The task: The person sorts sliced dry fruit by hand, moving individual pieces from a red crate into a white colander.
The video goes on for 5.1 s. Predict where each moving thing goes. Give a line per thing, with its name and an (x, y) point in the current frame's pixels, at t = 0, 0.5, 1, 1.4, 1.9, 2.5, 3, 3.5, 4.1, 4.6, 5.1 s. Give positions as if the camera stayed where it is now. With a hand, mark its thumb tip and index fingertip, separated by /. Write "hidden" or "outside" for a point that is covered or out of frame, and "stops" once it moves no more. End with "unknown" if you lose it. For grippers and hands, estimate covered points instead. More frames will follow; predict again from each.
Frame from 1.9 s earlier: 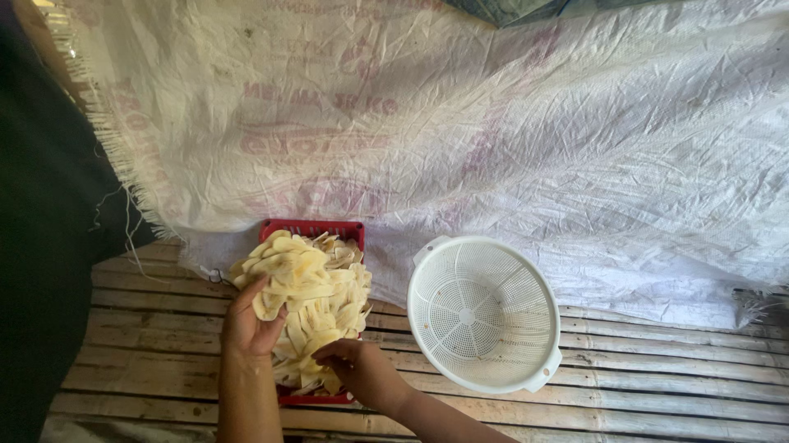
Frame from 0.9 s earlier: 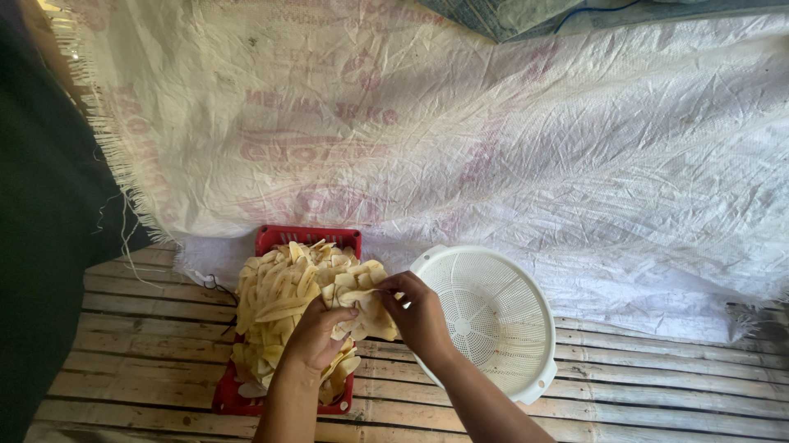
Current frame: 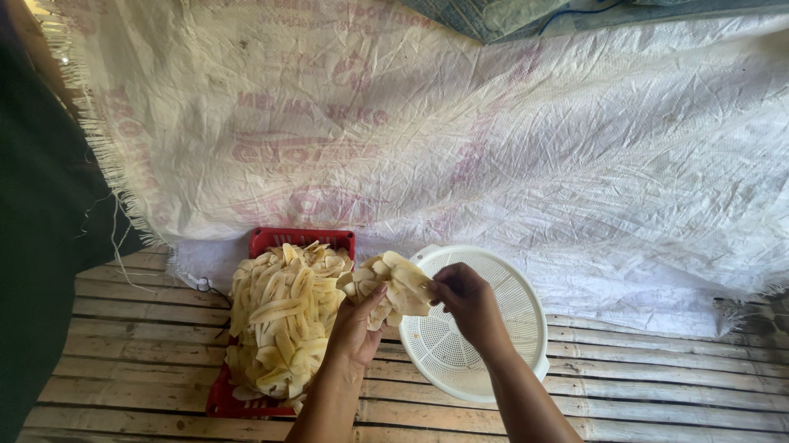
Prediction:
bunch of banana slices: (387, 287) (377, 288) (404, 284) (405, 289) (402, 294) (388, 286) (393, 294) (401, 306) (398, 303) (407, 312) (401, 311)
small banana slice: (432, 292) (467, 301) (467, 301) (467, 301) (467, 301) (467, 301) (467, 301) (467, 301) (467, 301) hidden hidden
left hand: (381, 288)/(382, 274) (370, 287)/(367, 266) (400, 293)/(403, 274) (402, 291)/(405, 274) (396, 292)/(402, 278) (385, 293)/(383, 277) (382, 295)/(389, 284) (402, 298)/(405, 291) (394, 295)/(398, 286) (405, 306)/(406, 296) (404, 310)/(402, 306)
right hand: (431, 284)/(433, 284) (471, 388)/(475, 369) (436, 327)/(429, 292) (429, 288)/(420, 274) (470, 264)/(466, 246) (404, 304)/(402, 291) (473, 264)/(462, 264) (424, 299)/(423, 284) (472, 282)/(474, 270) (434, 290)/(429, 287) (433, 311)/(426, 291)

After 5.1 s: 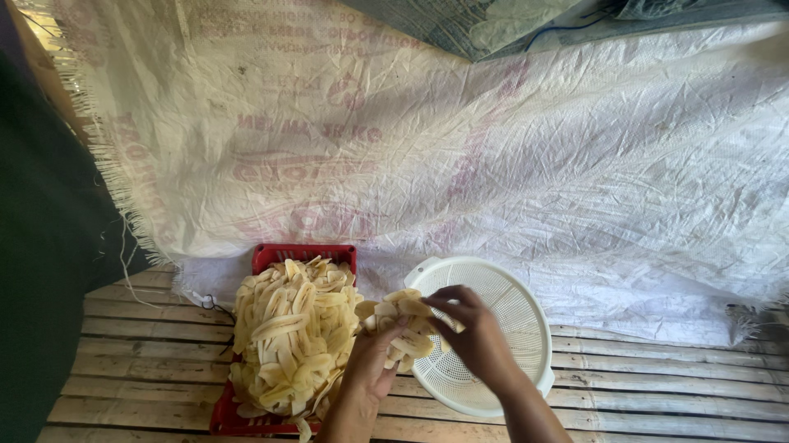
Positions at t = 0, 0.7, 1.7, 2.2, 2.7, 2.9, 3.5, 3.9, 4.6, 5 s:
bunch of banana slices: (398, 322) (407, 327) (387, 315) (374, 308) (379, 308) (379, 310) (382, 305) (385, 304) (391, 314) (386, 317)
small banana slice: hidden hidden (430, 322) (448, 304) (429, 357) stops
long banana slice: hidden hidden (408, 333) (401, 316) (406, 315) (406, 316) (462, 324) hidden hidden hidden
left hand: (402, 322)/(401, 318) (406, 328)/(411, 316) (380, 306)/(395, 293) (365, 305)/(377, 289) (372, 302)/(387, 288) (373, 304)/(386, 290) (364, 299)/(385, 288) (382, 315)/(394, 305) (380, 306)/(401, 296) (375, 308)/(394, 300)
right hand: (428, 322)/(421, 302) (449, 302)/(443, 294) (445, 321)/(432, 318) (471, 298)/(455, 301) (446, 314)/(438, 306) (438, 312)/(432, 304) (460, 300)/(454, 292) (404, 334)/(393, 310) (441, 300)/(435, 291) (424, 315)/(422, 302)

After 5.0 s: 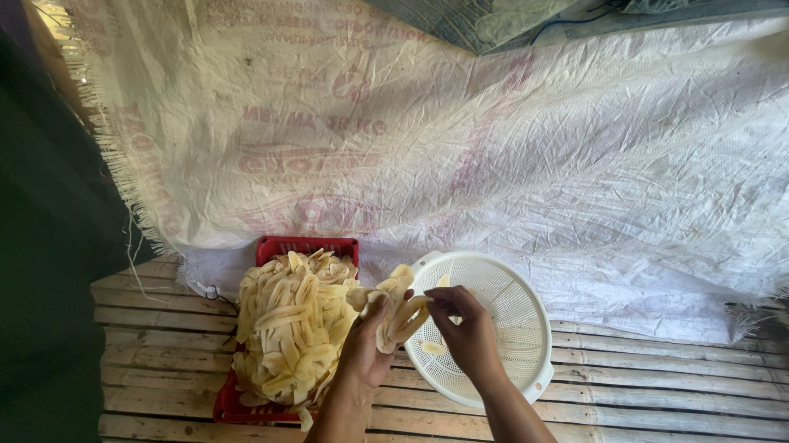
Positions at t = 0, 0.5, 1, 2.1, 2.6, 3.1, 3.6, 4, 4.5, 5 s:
bunch of banana slices: (392, 308) (401, 323) (398, 318) (391, 308) (404, 308) (398, 307) (393, 301) (398, 303) (402, 297) (407, 305)
long banana slice: hidden (426, 304) (443, 294) (478, 288) (450, 298) (448, 298) (487, 355) stops
left hand: (381, 299)/(399, 291) (403, 319)/(415, 310) (395, 307)/(411, 298) (396, 300)/(402, 291) (417, 310)/(424, 304) (413, 309)/(415, 300) (398, 297)/(402, 285) (403, 298)/(408, 289) (412, 292)/(420, 285) (414, 301)/(422, 294)
right hand: (430, 307)/(428, 294) (442, 299)/(434, 285) (466, 289)/(458, 278) (498, 288)/(496, 273) (466, 306)/(464, 291) (464, 306)/(460, 292) (495, 293)/(489, 301) (510, 285)/(491, 291) (425, 317)/(427, 289) (473, 289)/(473, 285)

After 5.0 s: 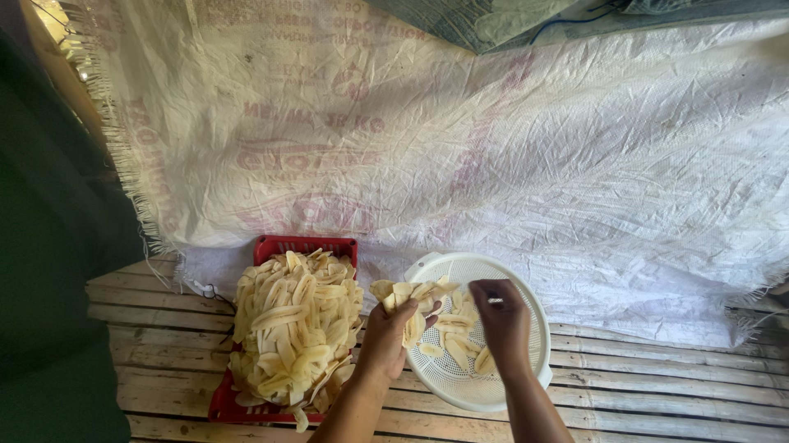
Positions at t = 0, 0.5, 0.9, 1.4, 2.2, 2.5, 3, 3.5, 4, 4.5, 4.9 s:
bunch of banana slices: (407, 304) (427, 312) (430, 311) (410, 314) (422, 317) (413, 309) (420, 313) (424, 313) (429, 305) (445, 326) (448, 315)
left hand: (414, 300)/(422, 293) (434, 309)/(445, 300) (436, 312)/(448, 304) (416, 306)/(428, 300) (413, 310)/(432, 307) (400, 300)/(421, 302) (414, 311)/(427, 304) (411, 304)/(432, 300) (428, 320)/(435, 309) (441, 335)/(447, 329) (432, 329)/(438, 323)
right hand: (473, 288)/(473, 284) (477, 296)/(447, 299) (478, 296)/(448, 300) (479, 299)/(474, 296) (456, 316)/(449, 295) (422, 341)/(416, 327) (472, 304)/(464, 300) (450, 309)/(447, 298) (457, 303)/(455, 299) (446, 305)/(440, 309) (483, 287)/(475, 290)

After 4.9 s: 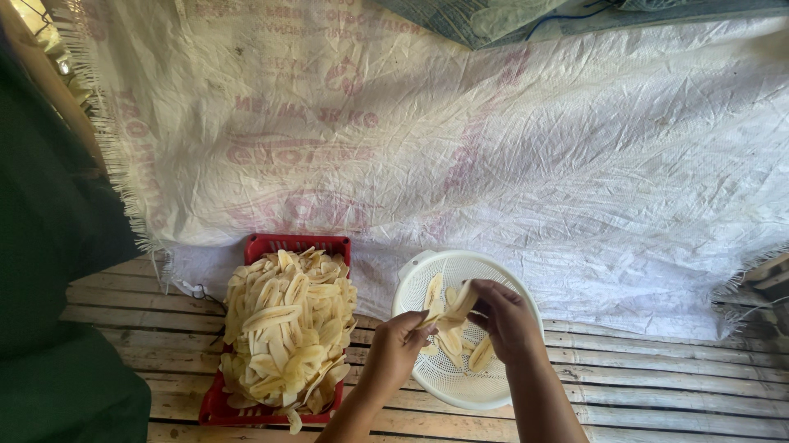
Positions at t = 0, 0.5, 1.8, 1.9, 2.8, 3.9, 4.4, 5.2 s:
bunch of banana slices: (444, 315) (430, 312) (446, 323) (446, 318) (442, 317) (417, 313) (424, 306) (439, 332)
left hand: (429, 328)/(434, 322) (425, 319)/(433, 311) (435, 335)/(441, 322) (428, 322)/(437, 319) (436, 325)/(436, 308) (433, 321)/(421, 288) (425, 316)/(416, 289) (443, 347)/(431, 302)
right hand: (479, 286)/(470, 290) (469, 305)/(460, 298) (477, 296)/(470, 288) (486, 291)/(478, 284) (493, 292)/(483, 286) (473, 300)/(472, 300) (477, 301)/(473, 296) (453, 331)/(449, 317)

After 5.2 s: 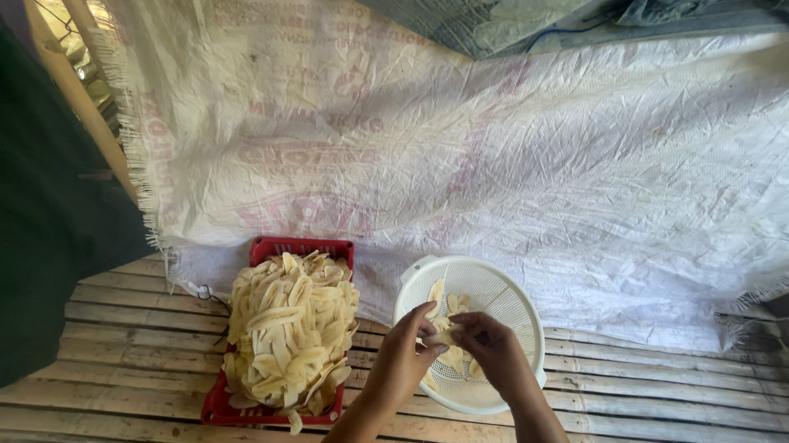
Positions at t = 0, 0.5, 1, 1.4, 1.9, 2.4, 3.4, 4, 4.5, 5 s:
bunch of banana slices: (276, 306) (290, 284) (290, 289) (295, 290) (287, 297) (350, 280) (413, 305) (423, 316) (423, 319) (407, 305)
left hand: (445, 349)/(433, 305) (301, 297)/(276, 269) (293, 305)/(284, 270) (297, 320)/(303, 263) (281, 323)/(296, 271) (342, 274)/(337, 242) (384, 299)/(404, 290) (393, 303)/(415, 294) (432, 333)/(422, 297) (419, 320)/(406, 292)
right hand: (455, 334)/(452, 320) (481, 314)/(479, 303) (481, 319)/(478, 309) (473, 321)/(470, 312) (447, 324)/(441, 315) (406, 293)/(398, 275) (427, 330)/(418, 302) (493, 289)/(482, 284) (469, 314)/(460, 302) (437, 338)/(437, 320)

